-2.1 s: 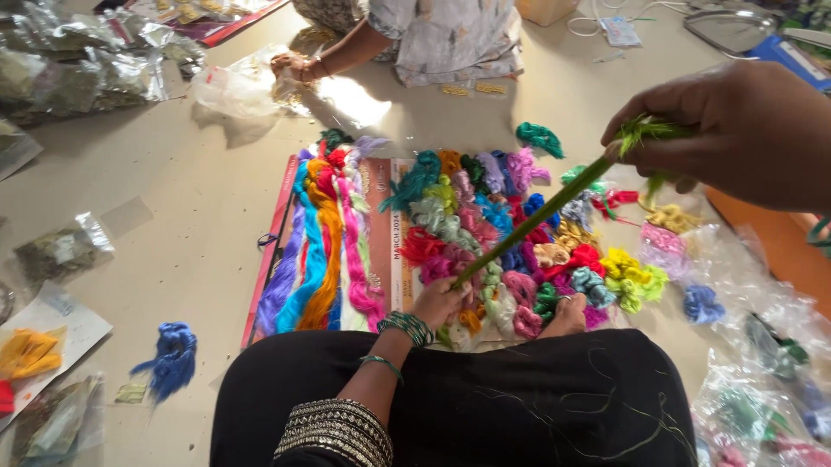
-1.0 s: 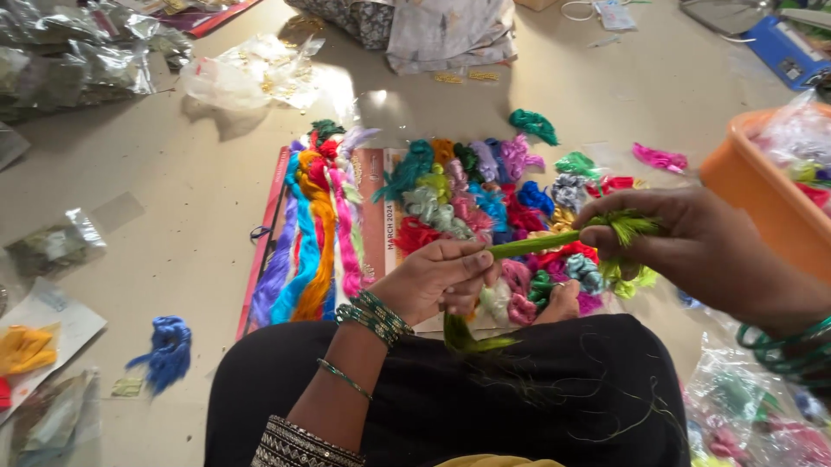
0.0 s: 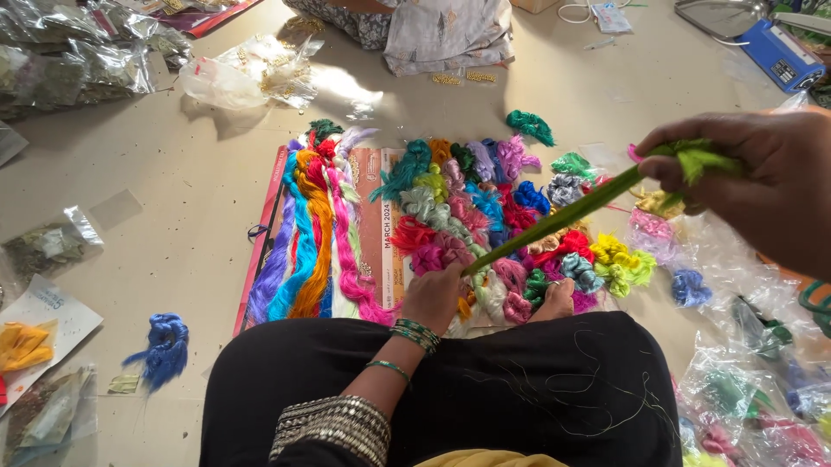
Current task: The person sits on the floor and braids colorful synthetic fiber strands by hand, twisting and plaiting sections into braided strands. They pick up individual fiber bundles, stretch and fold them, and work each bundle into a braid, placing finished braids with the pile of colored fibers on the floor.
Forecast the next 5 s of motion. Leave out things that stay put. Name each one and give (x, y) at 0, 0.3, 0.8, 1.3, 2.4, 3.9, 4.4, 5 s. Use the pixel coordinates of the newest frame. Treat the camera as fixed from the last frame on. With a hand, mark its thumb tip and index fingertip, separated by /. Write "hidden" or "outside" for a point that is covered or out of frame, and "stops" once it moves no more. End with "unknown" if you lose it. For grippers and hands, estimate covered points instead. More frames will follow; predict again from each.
olive green fiber bundle: (565, 217) (577, 248) (630, 216) (578, 227) (565, 316) (586, 309) (585, 284) (494, 233)
left hand: (463, 281)/(462, 271) (472, 292)/(472, 277) (613, 228)/(613, 208) (518, 262)/(512, 271) (640, 319)/(660, 222) (571, 308)/(589, 223) (543, 293)/(543, 324) (444, 234)/(446, 256)
right hand: (650, 173)/(640, 156) (647, 210)/(626, 178) (623, 223)/(609, 186) (659, 225)/(630, 185) (632, 288)/(606, 234) (656, 302)/(634, 263) (656, 286)/(646, 251) (584, 253)/(577, 230)

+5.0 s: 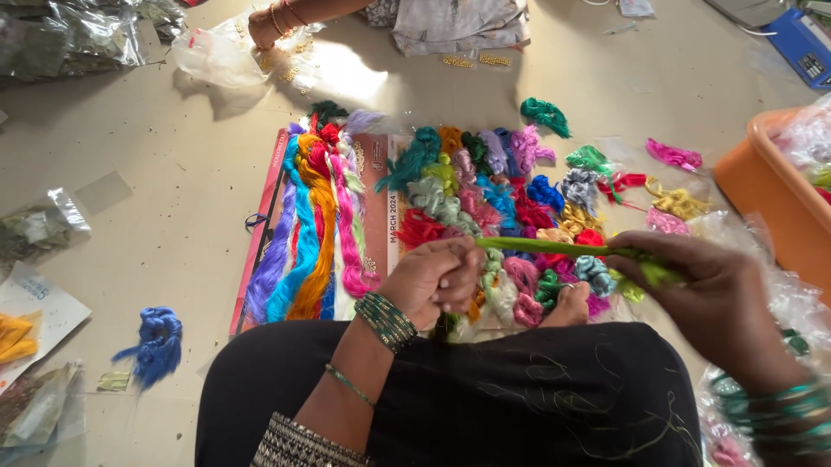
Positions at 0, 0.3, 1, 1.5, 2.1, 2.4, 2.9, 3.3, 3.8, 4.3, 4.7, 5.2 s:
olive green fiber bundle: (519, 245) (471, 274) (497, 272) (524, 266) (577, 288) (542, 296) (527, 277) (501, 266) (484, 324) (483, 278) (439, 298) (431, 289)
left hand: (465, 243)/(467, 267) (450, 231)/(463, 237) (486, 262)/(517, 273) (474, 273)/(489, 271) (560, 303)/(565, 310) (513, 308)/(513, 337) (481, 276)/(482, 307) (444, 252)/(446, 281) (475, 271)/(492, 284) (474, 265)/(500, 287) (441, 247)/(456, 264) (428, 242)/(445, 257)
right hand: (618, 272)/(611, 246) (529, 355)/(503, 315) (533, 239)/(520, 235) (619, 263)/(607, 238) (601, 299)/(575, 265) (614, 308)/(590, 279) (633, 290)/(618, 279) (601, 308)/(586, 296) (522, 393)/(500, 379) (515, 261)/(501, 248) (459, 250)/(448, 226) (462, 252)/(450, 217)

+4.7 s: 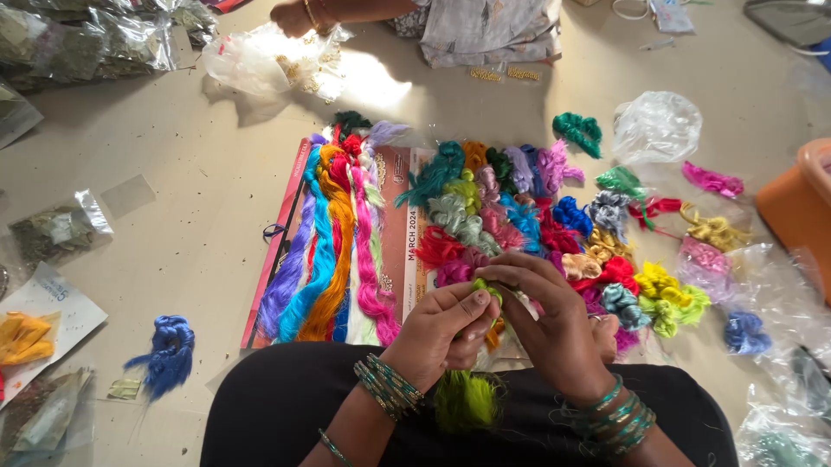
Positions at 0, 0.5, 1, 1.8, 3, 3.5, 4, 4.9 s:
olive green fiber bundle: (473, 350) (463, 337) (479, 339) (481, 287) (497, 300) (502, 306) (518, 299) (475, 297)
left hand: (477, 292)/(493, 312) (461, 282)/(479, 299) (474, 292)/(490, 308) (485, 291)/(488, 278) (487, 307)/(477, 306) (501, 320)/(488, 316) (510, 315)/(505, 279) (472, 291)/(464, 276)
right hand: (497, 298)/(487, 271) (501, 300)/(487, 257) (502, 311)/(507, 297) (511, 301)/(516, 285) (498, 288)/(483, 286) (503, 284)/(498, 284) (515, 280)/(500, 276) (499, 298)/(490, 283)

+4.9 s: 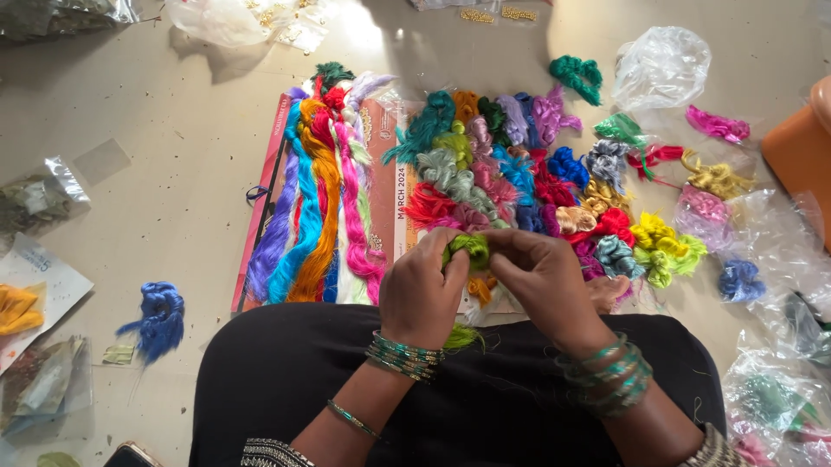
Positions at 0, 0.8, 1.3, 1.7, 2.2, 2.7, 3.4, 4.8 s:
olive green fiber bundle: (467, 254) (462, 244) (464, 237) (474, 236) (480, 243) (482, 263) (470, 255) (499, 244)
left hand: (463, 249)/(456, 233) (464, 244)/(455, 232) (464, 241)/(457, 226) (470, 244)/(462, 226) (475, 251)/(467, 238) (473, 257)/(462, 260) (461, 248)/(471, 256) (483, 255)/(480, 237)
right hand: (494, 255)/(485, 239) (478, 259)/(477, 226) (481, 253)/(486, 213) (503, 248)/(506, 221) (485, 255)/(479, 218) (496, 253)/(484, 250) (501, 240)/(483, 229) (528, 238)/(517, 221)

